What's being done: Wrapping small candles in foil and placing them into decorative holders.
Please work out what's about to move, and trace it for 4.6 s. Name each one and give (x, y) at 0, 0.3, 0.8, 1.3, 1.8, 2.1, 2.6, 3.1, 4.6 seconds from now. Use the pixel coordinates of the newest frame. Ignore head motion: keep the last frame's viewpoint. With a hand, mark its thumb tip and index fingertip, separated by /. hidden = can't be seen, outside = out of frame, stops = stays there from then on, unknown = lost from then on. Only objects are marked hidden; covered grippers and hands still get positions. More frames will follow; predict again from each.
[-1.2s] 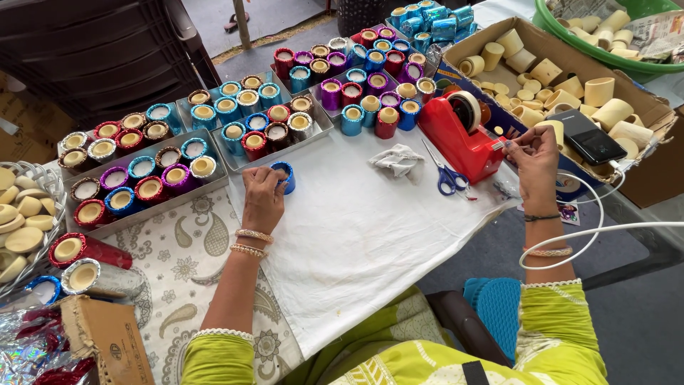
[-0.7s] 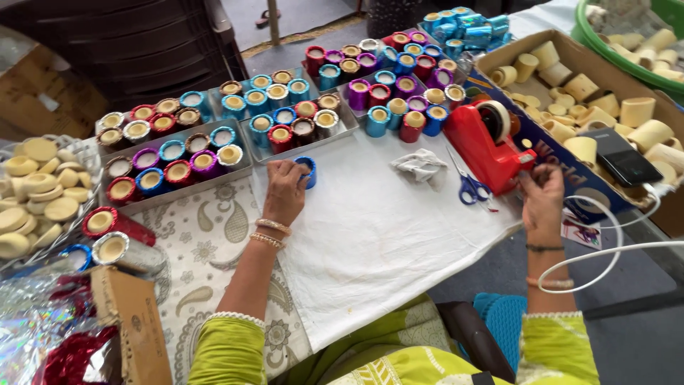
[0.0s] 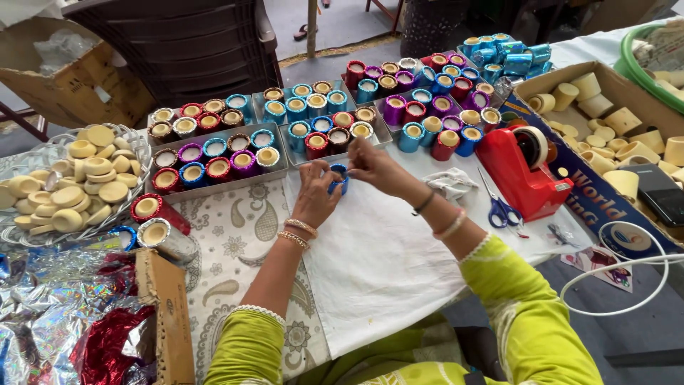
strip of clear tape: (346, 163) (336, 162) (331, 166) hidden hidden hidden hidden hidden hidden
left hand: (341, 189)/(339, 181) (341, 188)/(338, 180) (341, 187)/(335, 177) (342, 186)/(335, 174) (341, 187)/(339, 179) (342, 189)/(341, 182) (338, 190)/(332, 170) (325, 190)/(327, 173) (332, 190)/(334, 180)
right hand: (347, 172)/(352, 155) (340, 172)/(341, 157) (338, 177)/(331, 165) (338, 176)/(327, 163) (343, 152)/(339, 148) (348, 152)/(349, 147) (351, 171)/(348, 162) (349, 190)/(340, 175) (585, 173)/(582, 174)

